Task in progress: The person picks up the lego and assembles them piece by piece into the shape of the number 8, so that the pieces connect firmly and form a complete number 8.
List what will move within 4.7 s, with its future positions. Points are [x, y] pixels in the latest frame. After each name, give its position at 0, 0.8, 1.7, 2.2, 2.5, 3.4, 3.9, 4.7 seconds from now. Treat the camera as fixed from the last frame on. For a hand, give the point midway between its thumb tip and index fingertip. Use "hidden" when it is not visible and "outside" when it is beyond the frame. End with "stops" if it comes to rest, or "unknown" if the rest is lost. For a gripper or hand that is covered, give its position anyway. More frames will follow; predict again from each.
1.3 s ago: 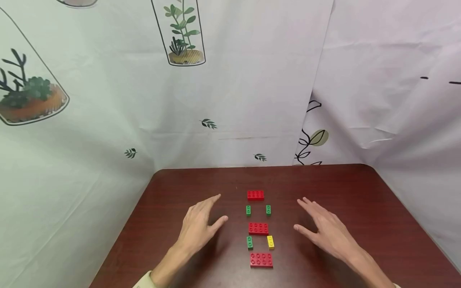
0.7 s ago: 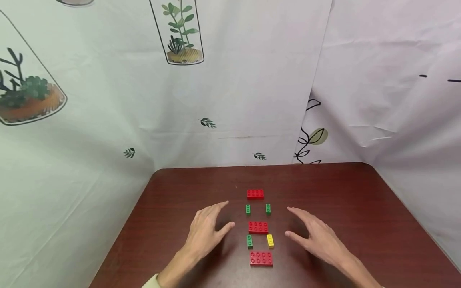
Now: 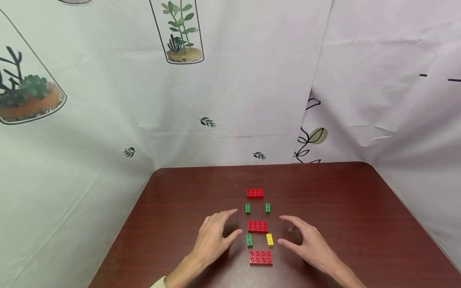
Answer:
left hand: [236, 224] [245, 235] [248, 241] [249, 244] [249, 244] [248, 242] [247, 242] [250, 251]
right hand: [277, 233] [269, 249] [265, 257] [264, 261] stops

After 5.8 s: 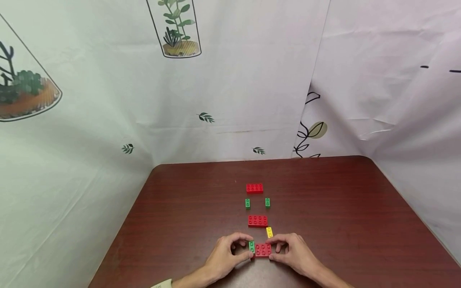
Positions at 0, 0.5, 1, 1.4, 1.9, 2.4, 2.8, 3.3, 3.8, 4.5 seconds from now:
right hand: [264, 255] [264, 254] [264, 254] [264, 255] [265, 253] [272, 240] [270, 235] [267, 237] stops

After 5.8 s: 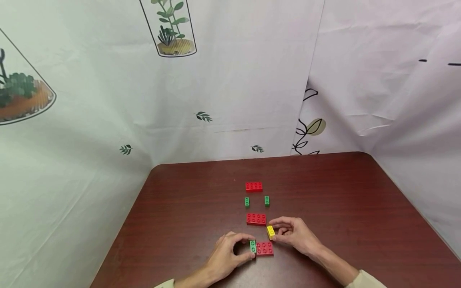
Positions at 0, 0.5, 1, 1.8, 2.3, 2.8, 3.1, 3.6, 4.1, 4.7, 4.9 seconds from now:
small yellow lego brick: [271, 231] [272, 234] [272, 239] [271, 243] stops
right hand: [268, 235] [269, 238] [269, 243] [268, 249] [267, 250] stops

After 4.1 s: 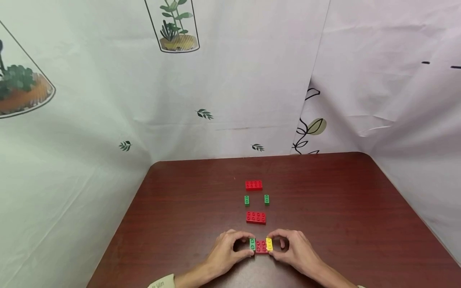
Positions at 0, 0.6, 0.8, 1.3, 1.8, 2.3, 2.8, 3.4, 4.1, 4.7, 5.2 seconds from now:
left hand: [252, 249] [253, 249] [253, 249] [251, 243] [244, 218] [245, 202] stops
right hand: [266, 250] [265, 250] [265, 250] [265, 246] [268, 224] [264, 219] stops

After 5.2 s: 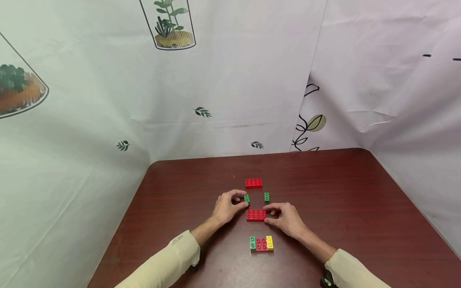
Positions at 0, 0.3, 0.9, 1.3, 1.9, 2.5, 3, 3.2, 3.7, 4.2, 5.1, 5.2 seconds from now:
small green lego brick: [246, 198] [245, 197] [246, 204] [247, 208] [248, 211] stops
left hand: [244, 200] [243, 200] [244, 208] [245, 212] [246, 215] stops

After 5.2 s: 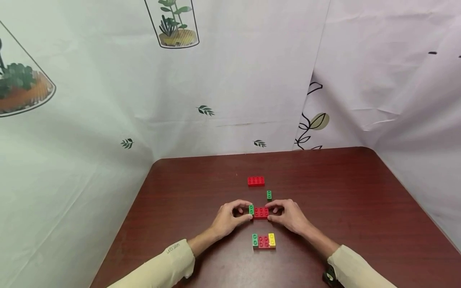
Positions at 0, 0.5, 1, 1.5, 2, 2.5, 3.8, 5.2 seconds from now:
small green lego brick: [269, 195] [269, 195] [269, 195] [269, 195] [269, 195] [269, 195] [270, 196] [270, 206]
right hand: [265, 215] [267, 213] [273, 201] [271, 195] [269, 196] [268, 196] [268, 197] [268, 209]

